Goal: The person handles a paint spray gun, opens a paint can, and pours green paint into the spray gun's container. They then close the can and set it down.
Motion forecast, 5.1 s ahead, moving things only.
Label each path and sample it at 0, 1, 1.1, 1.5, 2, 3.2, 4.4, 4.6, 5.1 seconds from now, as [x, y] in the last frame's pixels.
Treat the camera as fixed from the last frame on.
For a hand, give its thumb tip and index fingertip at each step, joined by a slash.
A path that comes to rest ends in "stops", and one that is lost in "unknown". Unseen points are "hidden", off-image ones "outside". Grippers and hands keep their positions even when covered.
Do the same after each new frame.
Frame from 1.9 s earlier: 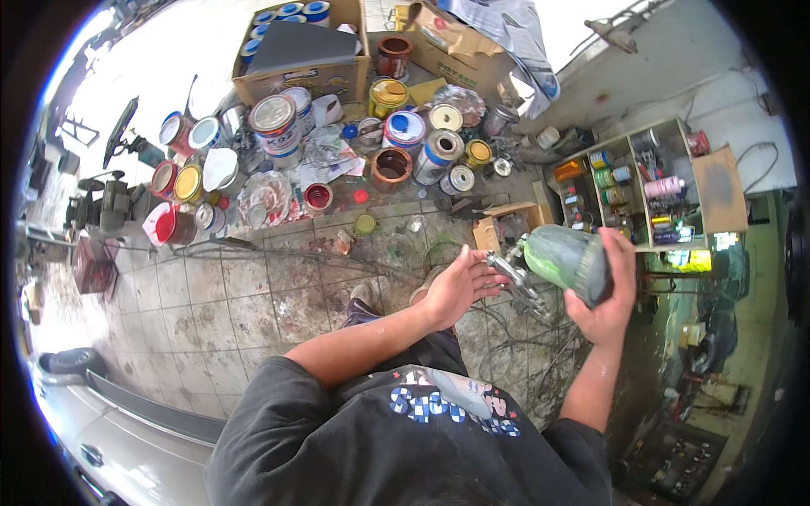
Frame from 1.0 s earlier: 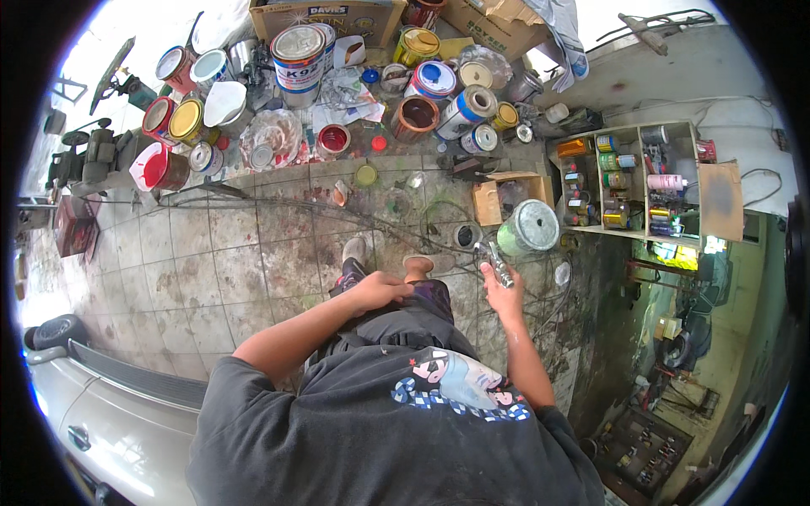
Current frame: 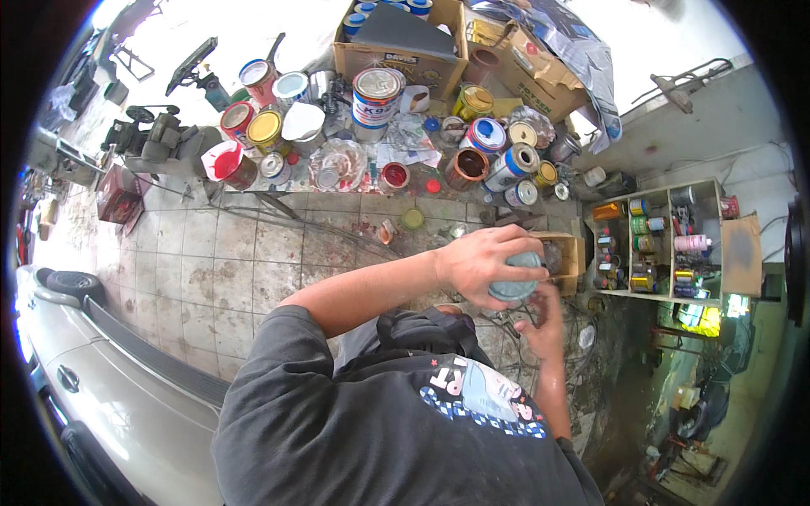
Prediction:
spray gun with green cup: [511, 293] [509, 240] [506, 234] [470, 200] [387, 140] [349, 205] [349, 176] [335, 167] [290, 133]
round grey-green cup lid: [515, 276] [351, 183] [349, 177] [367, 161] stops
small metal air cap: hidden hidden hidden hidden hidden hidden [388, 156] [399, 148] [351, 144]
left hand: [509, 303]/[550, 279] [331, 164]/[353, 166] [328, 158]/[347, 159] [359, 147]/[347, 148] [373, 176]/[369, 149] [322, 238]/[322, 202] [318, 208]/[311, 178] [314, 196]/[310, 178] [280, 155]/[279, 169]
right hand: [506, 319]/[524, 286] [487, 236]/[537, 215] [484, 236]/[533, 211] [455, 205]/[491, 174] [375, 155]/[423, 124] [341, 242]/[376, 223] [384, 169]/[388, 148] [394, 156]/[398, 140] [351, 159]/[350, 136]

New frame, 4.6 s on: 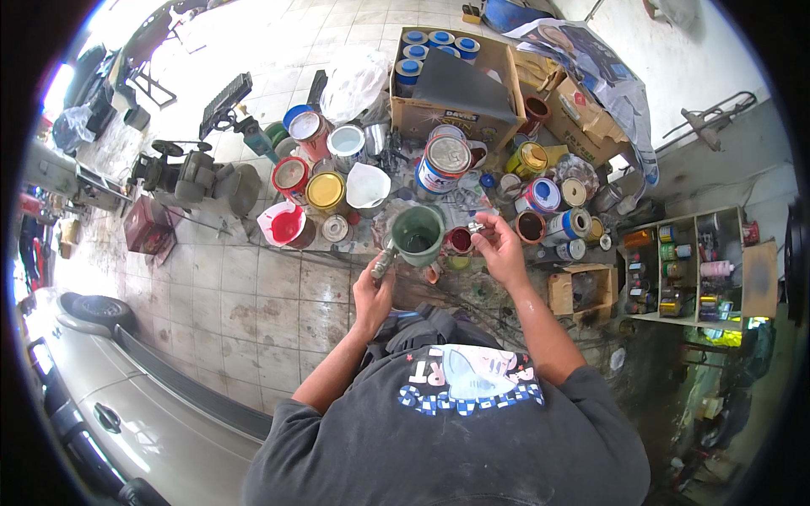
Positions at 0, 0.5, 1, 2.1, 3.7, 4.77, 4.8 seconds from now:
spray gun with green cup: [410, 240] [374, 220] [381, 221] [396, 223] [429, 217] [402, 237] [404, 238]
small metal air cap: [476, 228] [434, 228] [440, 238] [448, 240] hidden [444, 252] [447, 253]
left hand: [391, 270]/[384, 251] [367, 244]/[366, 258] [382, 250]/[384, 262] [395, 255]/[400, 264] [423, 251]/[421, 270] [397, 268]/[396, 290] [396, 269]/[396, 290]
right hand: [472, 236]/[474, 218] [436, 245]/[433, 219] [440, 255]/[442, 228] [449, 256]/[449, 234] [478, 225]/[456, 228] [447, 253]/[435, 257] [452, 256]/[438, 257]

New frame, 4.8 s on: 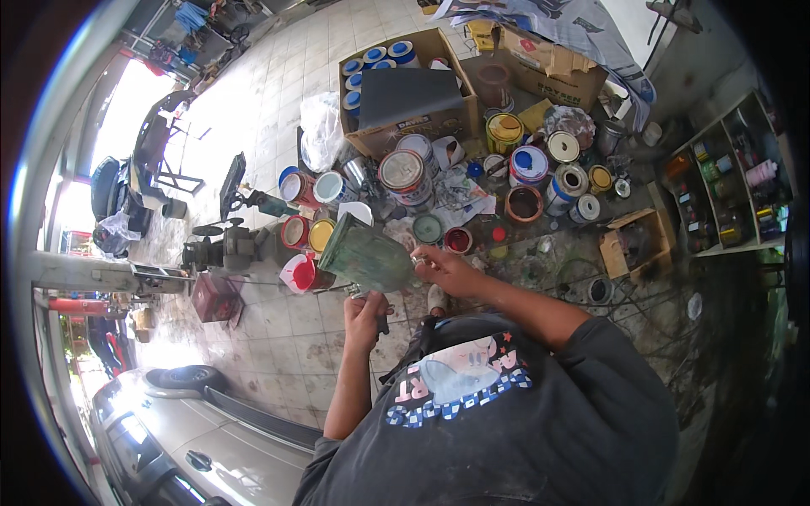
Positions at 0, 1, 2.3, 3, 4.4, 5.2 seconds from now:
spray gun with green cup: [373, 259] [370, 266] [359, 281] [392, 306] [430, 275] [503, 306]
left hand: [376, 287]/[382, 306] [375, 287]/[380, 296] [360, 297]/[360, 296] [376, 316]/[376, 303] [418, 274]/[418, 250] [499, 288]/[502, 281]
right hand: [416, 264]/[413, 266] [409, 253]/[414, 273] [400, 268]/[407, 280] [400, 264]/[413, 288] [486, 249]/[471, 267] [512, 269]/[506, 269]

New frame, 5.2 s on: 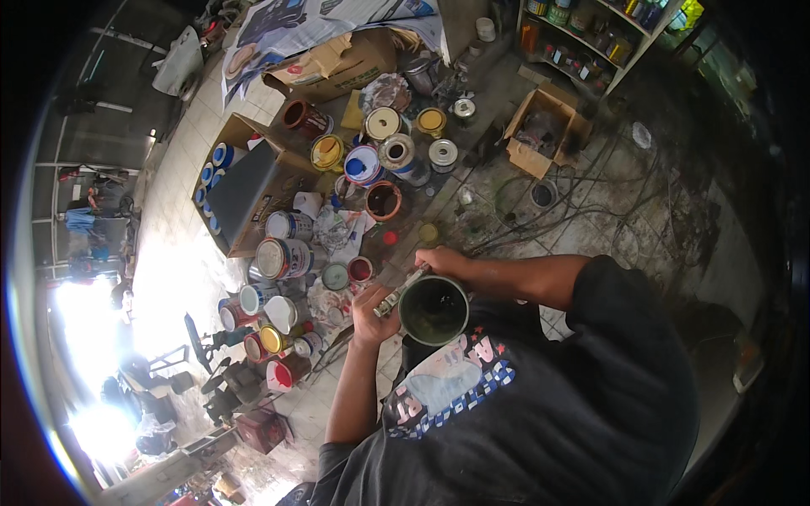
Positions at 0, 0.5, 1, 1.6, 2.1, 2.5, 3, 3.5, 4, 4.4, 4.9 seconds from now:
spray gun with green cup: [424, 305] [477, 192] [559, 197] [597, 166] [593, 103] [586, 97] [585, 106] [595, 103] [590, 94] [600, 83] [633, 63]
small metal air cap: hidden [450, 194] [520, 195] [565, 165] hidden hidden hidden hidden hidden hidden [611, 83]
left hand: [399, 299]/[395, 292] [462, 236]/[451, 230] [501, 196]/[510, 213] [558, 161]/[560, 187] [474, 236]/[478, 250] [473, 260]/[472, 273] [480, 242]/[481, 256] [481, 274]/[479, 287] [487, 295]/[485, 308] [490, 278]/[484, 287] [510, 246]/[506, 250]
right hand: [413, 266]/[412, 268] [457, 251]/[454, 222] [535, 229]/[538, 210] [592, 197]/[585, 177] [590, 129]/[589, 120] [583, 123]/[584, 114] [587, 129]/[589, 119] [585, 123]/[586, 125] [583, 117]/[584, 116] [595, 105]/[597, 112] [638, 84]/[626, 89]

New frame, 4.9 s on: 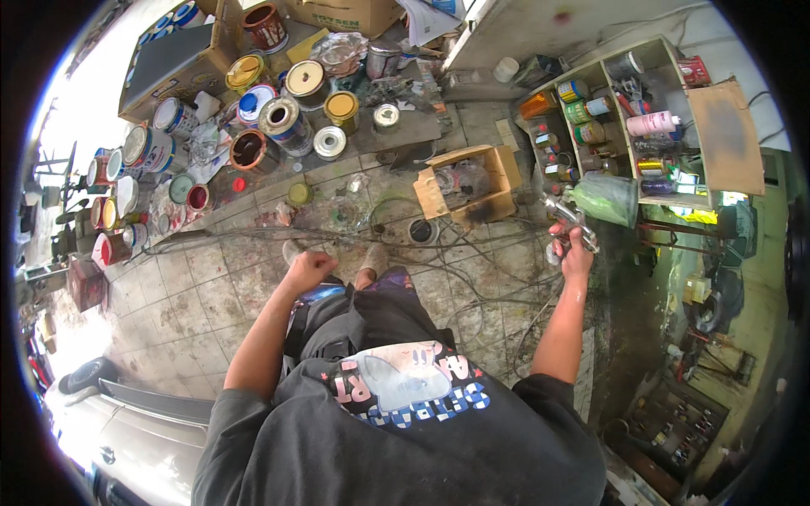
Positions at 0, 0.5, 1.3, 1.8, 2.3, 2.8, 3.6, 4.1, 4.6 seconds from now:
spray gun with green cup: [590, 206] [648, 245] [577, 188] [561, 182] [562, 178] [575, 181] [651, 212] [601, 212] [559, 189]
small metal air cap: [551, 202] [587, 265] [545, 194] [530, 191] [533, 186] [542, 180] [610, 241] [562, 189] [529, 199]
left hand: [333, 264]/[329, 265] [551, 253]/[550, 250] [322, 236]/[315, 240] [272, 311]/[272, 323] [270, 301]/[270, 314] [276, 295]/[276, 308] [298, 258]/[293, 271] [284, 283]/[281, 291] [280, 275]/[278, 286]
right hand: [575, 226]/[561, 219] [634, 311]/[598, 252] [549, 211]/[560, 207] [534, 201]/[543, 210] [540, 193]/[543, 204] [554, 188]/[552, 196] [656, 273]/[607, 237] [566, 232]/[580, 223] [536, 205]/[539, 208]

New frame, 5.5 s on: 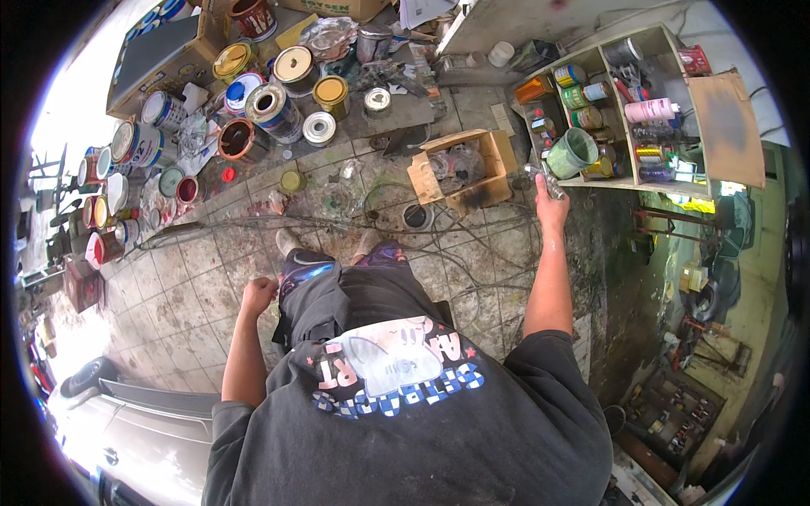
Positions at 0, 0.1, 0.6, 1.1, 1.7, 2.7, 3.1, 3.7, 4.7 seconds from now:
spray gun with green cup: [561, 162] [564, 163] [614, 191] [615, 197] [603, 189] [617, 226] [615, 228] [589, 217] [518, 206]
small metal air cap: [530, 170] [529, 169] [567, 221] [545, 237] [537, 211] [557, 269] [557, 277] hidden [444, 201]
left hand: [275, 281]/[274, 292] [275, 279]/[273, 289] [468, 238]/[468, 197] [566, 255]/[525, 225] [529, 243]/[544, 195] [533, 301]/[551, 247] [531, 309]/[549, 258] [517, 231]/[487, 233] [445, 179]/[429, 210]
right hand: [537, 175]/[538, 190] [539, 178]/[537, 190] [619, 254]/[573, 207] [603, 274]/[554, 228] [603, 255]/[549, 212] [630, 316]/[557, 264] [633, 313]/[563, 258] [584, 284]/[539, 236] [491, 244]/[471, 243]

